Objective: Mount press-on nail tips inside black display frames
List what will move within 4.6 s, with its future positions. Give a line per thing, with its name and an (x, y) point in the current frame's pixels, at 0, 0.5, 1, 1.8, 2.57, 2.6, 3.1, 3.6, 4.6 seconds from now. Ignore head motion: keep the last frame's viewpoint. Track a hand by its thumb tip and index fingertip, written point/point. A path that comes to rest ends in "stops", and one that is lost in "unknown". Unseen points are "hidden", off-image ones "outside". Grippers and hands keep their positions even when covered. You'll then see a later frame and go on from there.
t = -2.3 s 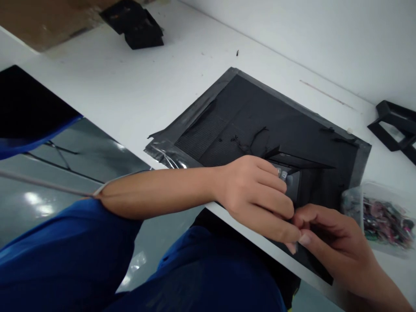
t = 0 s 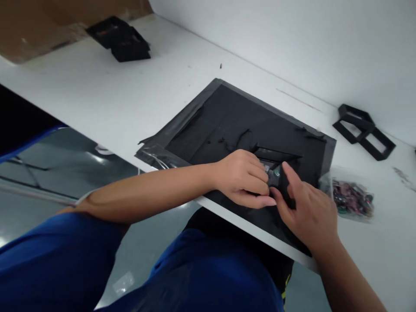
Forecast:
silvery translucent nail tip: hidden hidden hidden outside hidden hidden hidden hidden (244, 291)
left hand: (273, 205)/(260, 198) (355, 243)/(333, 224) (349, 187)/(357, 190) outside unknown
right hand: (275, 193)/(279, 166) outside (389, 185)/(387, 178) (378, 189)/(378, 181) (381, 189)/(380, 177) (382, 190)/(381, 176) (383, 184)/(387, 179) outside (246, 282)/(249, 282)

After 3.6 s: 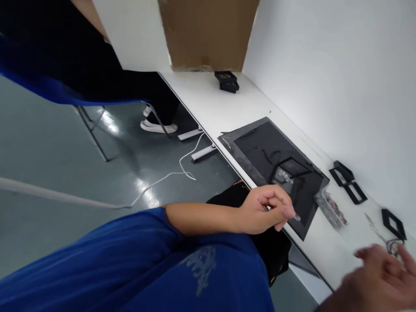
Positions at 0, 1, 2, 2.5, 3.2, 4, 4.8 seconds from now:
silvery translucent nail tip: (297, 218) (278, 211) (282, 196) (280, 180) (278, 181) (275, 179) hidden
left hand: (296, 213)/(285, 212) (284, 216)/(271, 223) (267, 162)/(266, 156) (277, 178)/(278, 173) (274, 186)/(279, 178) (273, 189)/(277, 176) (329, 209)/(332, 200)
right hand: (372, 243)/(402, 240) (272, 218)/(281, 207) (278, 199)/(285, 192) (278, 183)/(282, 181) (276, 184)/(280, 181) (276, 182)/(279, 181) (321, 199)/(318, 199)

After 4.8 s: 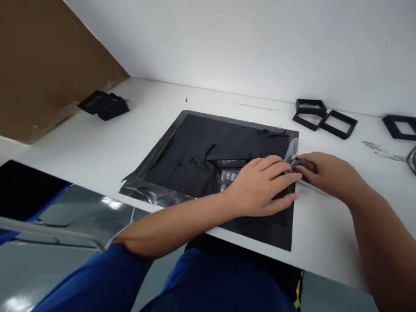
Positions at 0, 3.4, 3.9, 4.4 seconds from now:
left hand: (298, 197)/(301, 176) (293, 207)/(288, 199) (292, 209)/(289, 200) (297, 205)/(292, 192)

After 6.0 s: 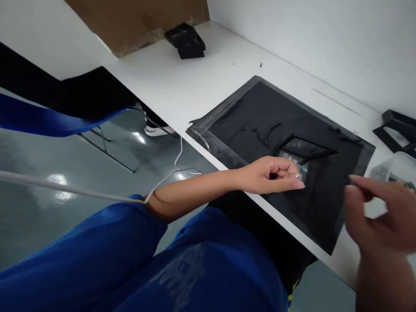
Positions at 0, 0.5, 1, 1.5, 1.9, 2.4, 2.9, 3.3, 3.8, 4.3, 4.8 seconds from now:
clear plastic tub of nail tips: (396, 179) (396, 179) (396, 179) (396, 179) (396, 179) (396, 179) (396, 179) (396, 179) (396, 179) (374, 185) (362, 188)
silvery translucent nail tip: (298, 176) (295, 172) (299, 182) (301, 181) (290, 180) (289, 177) (289, 175) hidden hidden hidden (294, 168)
left hand: (305, 188)/(285, 185) (306, 182)/(287, 184) (307, 181)/(290, 189) (299, 162)/(293, 180) (296, 161)/(287, 177) (296, 165)/(288, 180) (297, 162)/(287, 178) (296, 166)/(288, 180) (296, 168)/(287, 182) (326, 186)/(318, 194) (371, 222)/(344, 199)
right hand: (337, 189)/(343, 177) (299, 187)/(296, 171) (294, 187)/(298, 169) (305, 182)/(303, 166) (292, 187)/(291, 173) (290, 180)/(288, 170) stops

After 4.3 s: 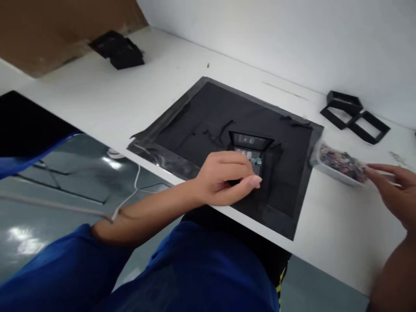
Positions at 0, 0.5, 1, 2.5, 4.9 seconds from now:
clear plastic tub of nail tips: (321, 169) (317, 170) (313, 170) (315, 175) (310, 164)
left hand: (261, 180)/(260, 188) (322, 203)/(302, 184) (318, 204)/(305, 189) (322, 207)/(305, 193) (341, 218)/(341, 209)

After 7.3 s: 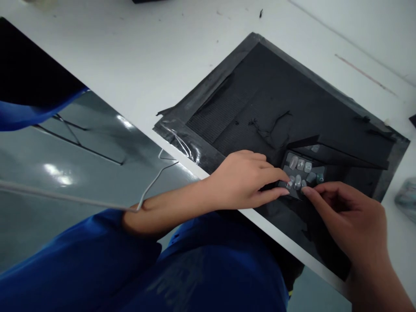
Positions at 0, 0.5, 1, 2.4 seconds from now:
clear plastic tub of nail tips: (408, 201) (408, 201) (408, 201) (375, 240)
left hand: (288, 193)/(287, 181) (288, 188)/(286, 181) outside/(407, 260) outside/(407, 234)

